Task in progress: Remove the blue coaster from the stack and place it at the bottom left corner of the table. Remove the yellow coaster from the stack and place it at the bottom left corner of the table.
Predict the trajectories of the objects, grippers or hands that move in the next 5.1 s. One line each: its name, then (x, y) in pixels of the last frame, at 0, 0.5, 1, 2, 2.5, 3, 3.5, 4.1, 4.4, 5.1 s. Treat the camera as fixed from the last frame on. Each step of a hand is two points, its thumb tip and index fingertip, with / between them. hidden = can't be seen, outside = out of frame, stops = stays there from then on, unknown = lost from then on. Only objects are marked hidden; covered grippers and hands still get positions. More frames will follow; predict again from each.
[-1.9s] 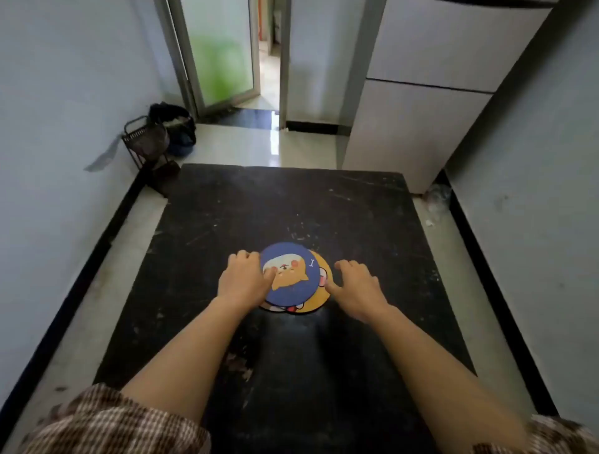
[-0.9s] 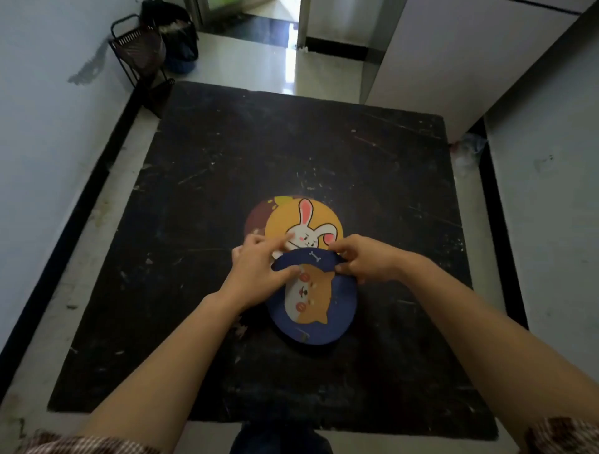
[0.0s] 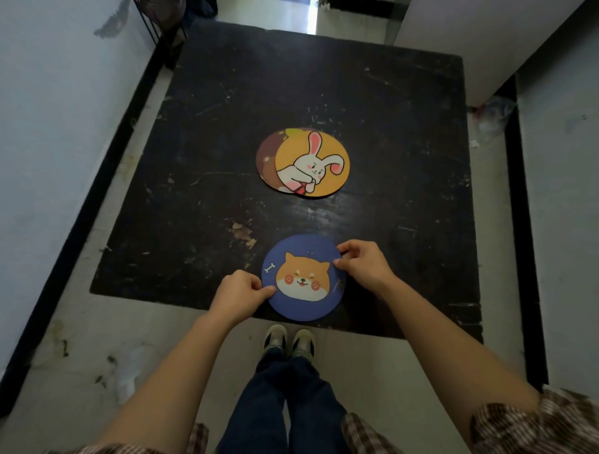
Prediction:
yellow coaster with rabbit: (313, 164) (313, 164) (313, 164) (313, 164) (313, 164) (313, 164) (323, 158) (412, 150) (418, 148) (435, 163)
left hand: (273, 286)/(258, 302) (274, 291)/(257, 305) (309, 254)/(307, 239) (440, 212)/(415, 202) (387, 185)/(363, 179) (331, 179)/(307, 193) (332, 182)/(321, 188) (393, 159)/(383, 166) (402, 166)/(410, 173) (424, 181)/(415, 183)
right hand: (333, 260)/(334, 254) (333, 261)/(336, 253) (356, 255)/(363, 250) (469, 196)/(462, 186) (408, 154)/(397, 146) (345, 142)/(338, 139) (338, 136)/(338, 136) (390, 127)/(391, 130) (395, 132)/(388, 135) (419, 135)/(414, 135)

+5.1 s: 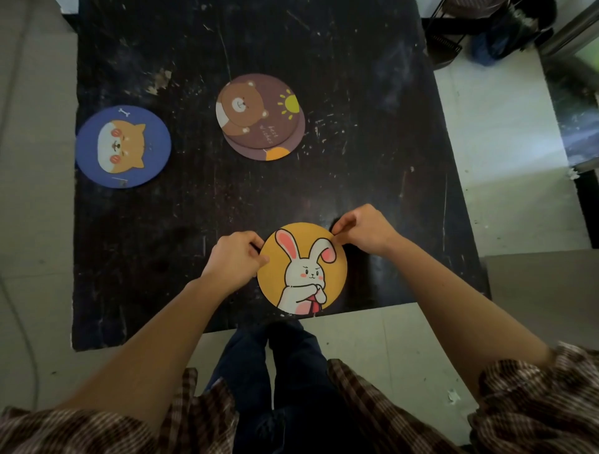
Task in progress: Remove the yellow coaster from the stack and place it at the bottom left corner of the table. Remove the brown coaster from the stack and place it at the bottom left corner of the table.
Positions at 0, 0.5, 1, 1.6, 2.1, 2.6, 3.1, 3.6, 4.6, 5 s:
left hand: (267, 255)/(265, 247) (266, 259)/(261, 248) (267, 260)/(260, 241) (276, 250)/(266, 236) (348, 213)/(343, 198) (443, 202)/(424, 187) (436, 159)/(417, 147) (408, 146)/(389, 140) (351, 119)/(330, 124) (294, 123)/(273, 133)
right hand: (333, 243)/(333, 237) (331, 241)/(332, 236) (332, 241)/(332, 237) (334, 241)/(334, 240) (386, 227)/(390, 228) (470, 213)/(468, 202) (468, 158)/(460, 143) (433, 125)/(418, 114) (355, 95)/(333, 90) (301, 87)/(283, 78)

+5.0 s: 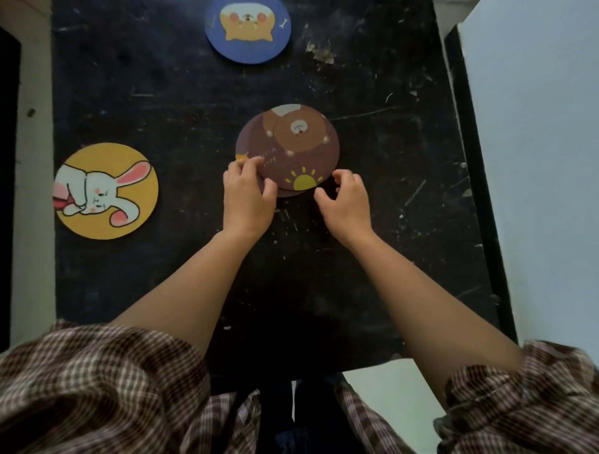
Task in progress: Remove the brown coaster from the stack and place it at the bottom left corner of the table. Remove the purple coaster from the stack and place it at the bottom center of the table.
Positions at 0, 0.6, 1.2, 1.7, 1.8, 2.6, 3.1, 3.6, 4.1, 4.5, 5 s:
brown coaster with bear and sun: (295, 147) (295, 152) (322, 263) (310, 284) (310, 289) (311, 322) stops
left hand: (269, 177)/(260, 156) (273, 159)/(260, 150) (281, 247)/(279, 241) (267, 289)/(266, 292) (267, 297)/(267, 302) (270, 338)/(269, 351) (271, 336)/(270, 347) (274, 337)/(266, 349) (290, 295)/(279, 285) (339, 267)/(322, 256) (414, 257)/(392, 249)
right hand: (317, 186)/(332, 171) (324, 167)/(328, 163) (329, 223)/(316, 219) (346, 262)/(339, 249) (345, 266)/(337, 251) (347, 301)/(340, 278) (347, 301)/(347, 292) (346, 302)/(349, 290) (352, 279)/(357, 269) (371, 248)/(374, 239) (429, 234)/(427, 225)

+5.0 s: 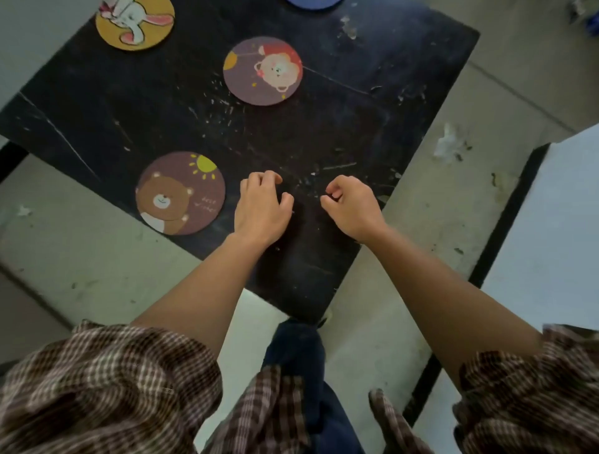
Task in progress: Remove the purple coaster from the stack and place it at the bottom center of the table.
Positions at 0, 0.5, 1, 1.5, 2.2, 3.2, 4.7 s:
purple coaster with bear and balloon: (263, 71) (263, 71) (263, 71) (263, 71) (273, 82) (377, 132) (383, 131)
left hand: (285, 191)/(278, 179) (291, 153)/(276, 142) (294, 125)/(274, 121) (278, 98)/(254, 97) (259, 106)/(252, 102) (356, 153)/(336, 148) (363, 157)/(343, 160)
right hand: (320, 196)/(326, 191) (325, 150)/(324, 137) (319, 105)/(310, 94) (305, 69)/(298, 57) (288, 53)/(292, 56) (397, 97)/(397, 99) (397, 99)/(402, 94)

